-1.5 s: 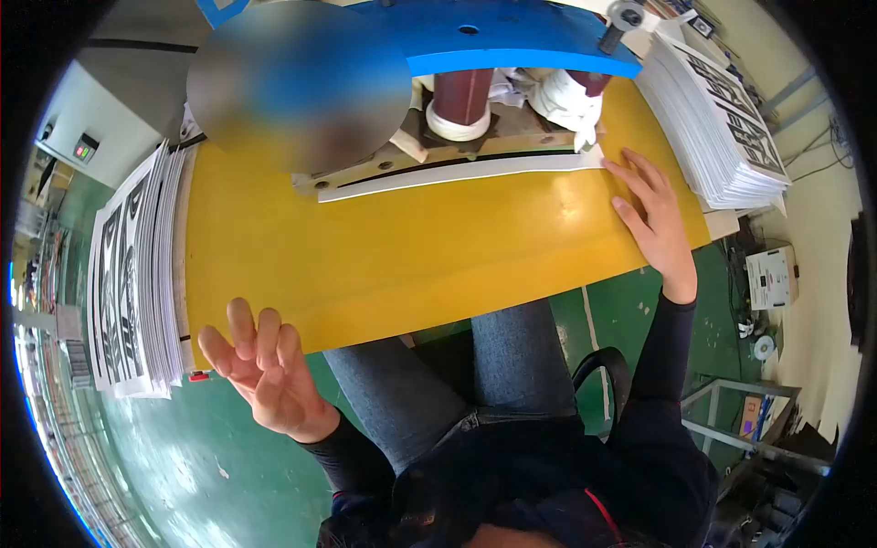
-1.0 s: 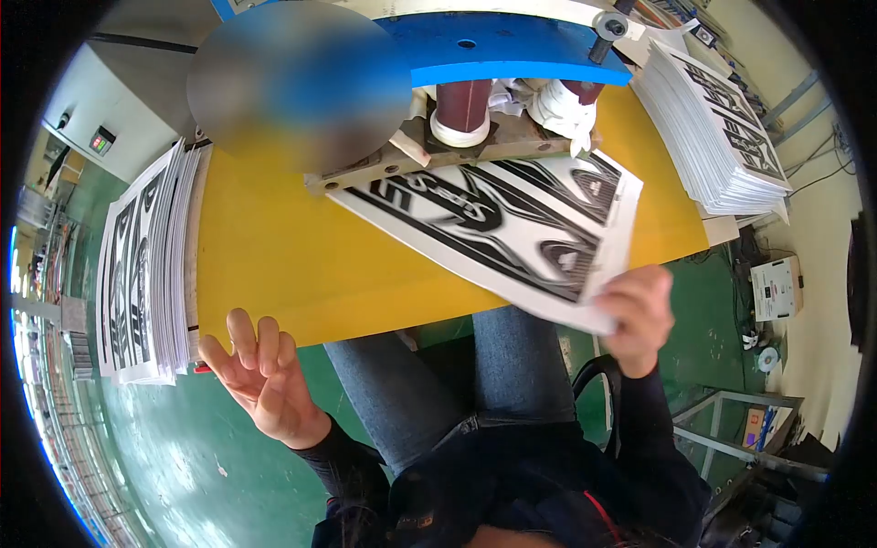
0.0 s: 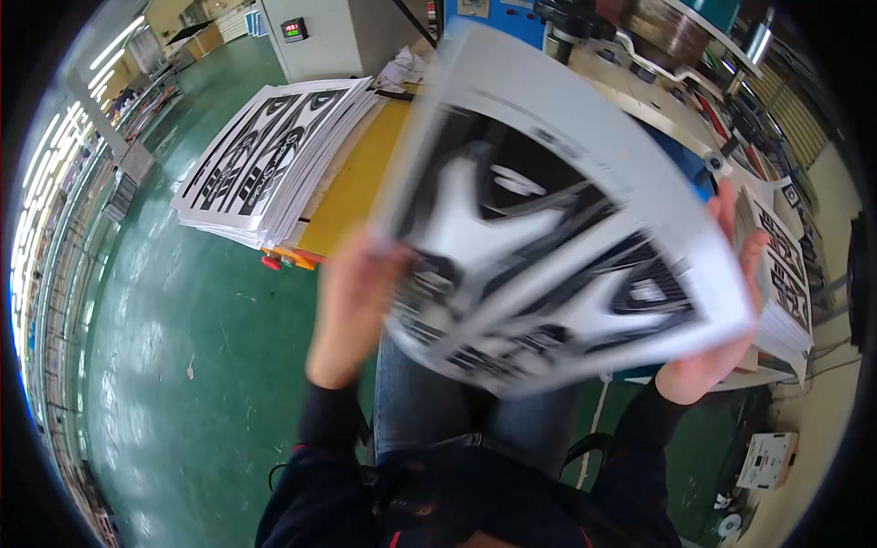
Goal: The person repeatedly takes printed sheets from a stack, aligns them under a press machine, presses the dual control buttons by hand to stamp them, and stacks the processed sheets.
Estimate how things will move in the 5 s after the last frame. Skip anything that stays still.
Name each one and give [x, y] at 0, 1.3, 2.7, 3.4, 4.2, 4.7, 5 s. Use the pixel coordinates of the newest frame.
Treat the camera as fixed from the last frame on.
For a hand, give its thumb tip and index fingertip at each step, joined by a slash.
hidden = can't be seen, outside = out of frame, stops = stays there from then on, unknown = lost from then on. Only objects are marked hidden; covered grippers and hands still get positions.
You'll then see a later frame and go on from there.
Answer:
black and white printed sheet: [548, 233] [273, 135] stops
black and white printed sheet: [778, 267] [694, 280] [562, 264] [559, 263] [560, 263] [561, 266] [575, 267]
left hand: [390, 263]/[395, 235] [307, 152]/[334, 144] [460, 231]/[477, 203] stops
right hand: [753, 275]/[755, 215] [613, 340]/[631, 297] [666, 285]/[669, 261] stops

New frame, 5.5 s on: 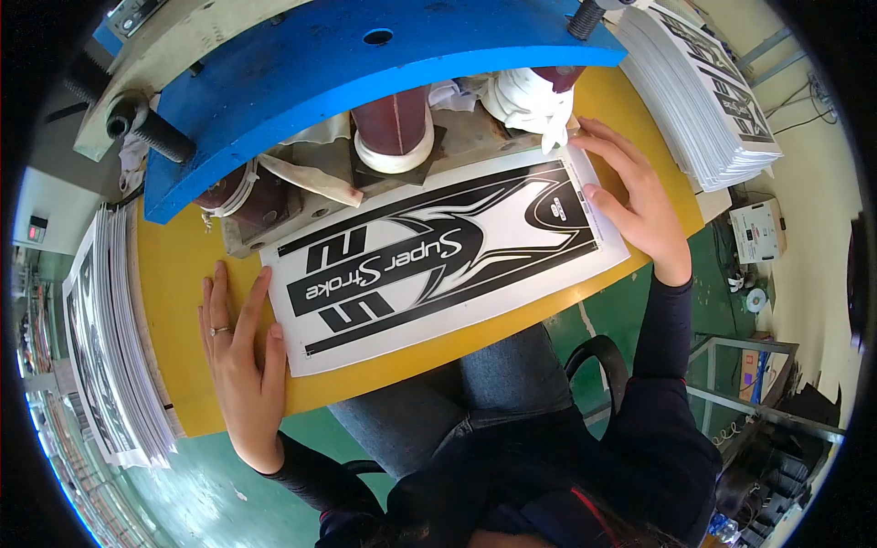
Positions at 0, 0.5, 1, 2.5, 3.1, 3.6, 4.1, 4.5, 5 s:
black and white printed sheet: [441, 244] [443, 244] [436, 249] [426, 255] [439, 246] [443, 246] [442, 246] [402, 263] [399, 272]

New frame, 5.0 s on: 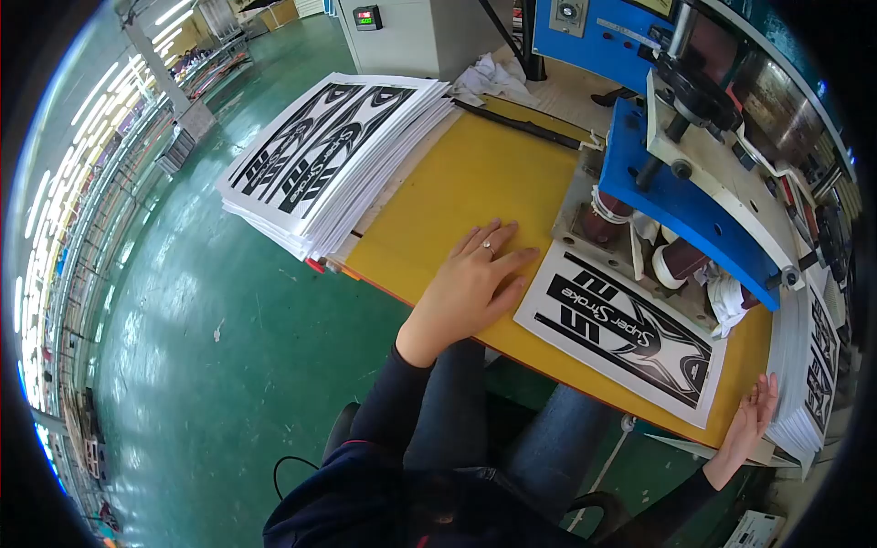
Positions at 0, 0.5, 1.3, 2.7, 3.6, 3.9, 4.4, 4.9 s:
black and white printed sheet: [628, 326] [628, 326] [628, 326] [653, 296] [641, 290] stops
right hand: [752, 398]/[770, 372] [752, 399]/[770, 375] [752, 405]/[772, 379] [717, 374]/[726, 352] stops

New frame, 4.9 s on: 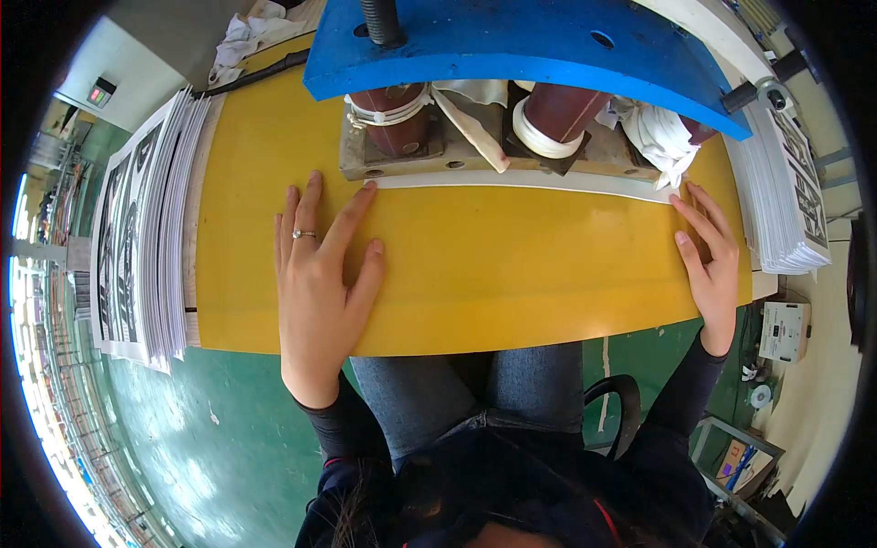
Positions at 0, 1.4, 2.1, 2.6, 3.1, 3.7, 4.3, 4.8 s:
black and white printed sheet: [521, 179] [532, 181] [524, 182] [533, 180] [530, 180] [529, 180] [439, 278] [439, 278]
right hand: [680, 233]/[676, 198] [680, 234]/[679, 201] [680, 236]/[678, 201] [681, 236]/[679, 202] [682, 236]/[678, 200] [682, 233]/[692, 182] [686, 231]/[700, 183] [686, 231]/[701, 183]

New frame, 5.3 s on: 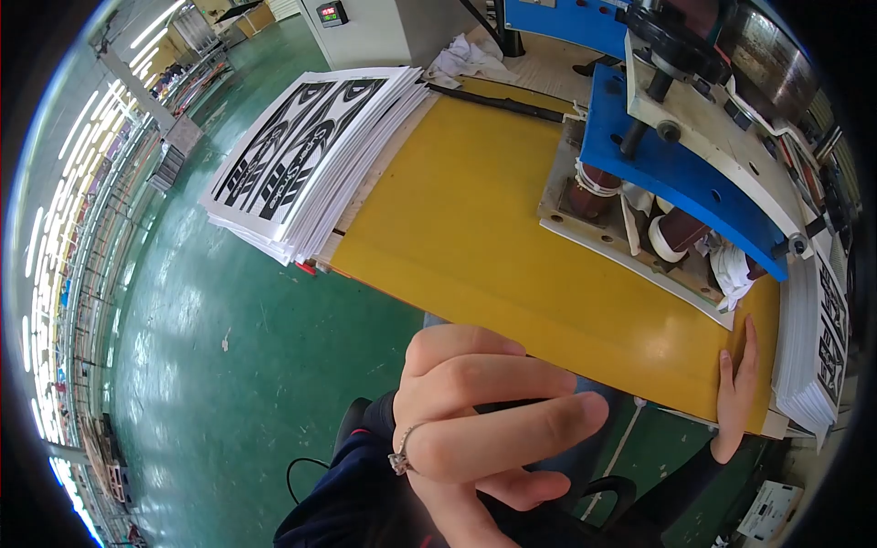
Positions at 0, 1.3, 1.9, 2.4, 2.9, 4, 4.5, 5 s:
black and white printed sheet: [637, 271] [688, 277] [641, 318] [303, 136] [293, 148] [321, 131] stops
black and white printed sheet: [830, 333] [830, 333] [830, 333] [830, 333] [830, 333] [767, 357] [662, 333] [625, 307]
left hand: [562, 506]/[538, 489] [564, 364]/[602, 348] [566, 391]/[606, 373] [117, 149]/[114, 137] [288, 142]/[297, 127] [290, 198]/[299, 163] [533, 319]/[554, 300] [492, 262]/[509, 239]
right hand: [729, 351]/[750, 319] [724, 356]/[731, 330] [759, 370]/[743, 366] [757, 368]/[745, 363] [751, 368]/[740, 361] [680, 408]/[698, 374] [706, 383]/[714, 356] [717, 372]/[722, 357]

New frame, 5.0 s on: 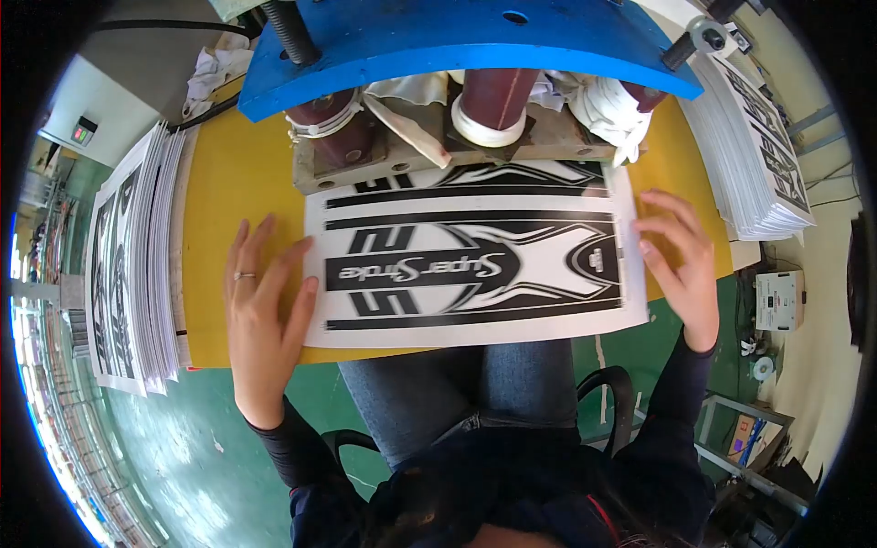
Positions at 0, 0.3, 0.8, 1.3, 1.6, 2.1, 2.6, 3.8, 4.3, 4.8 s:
black and white printed sheet: [473, 240] [474, 232] [461, 231] [461, 230] [462, 231] [515, 226] [507, 234] stops
left hand: [300, 278]/[301, 245] [315, 268]/[317, 224] [319, 268]/[321, 219] [313, 268]/[317, 218] stops
right hand: [648, 242]/[646, 223] [644, 204]/[645, 174] [645, 200]/[642, 165] stops

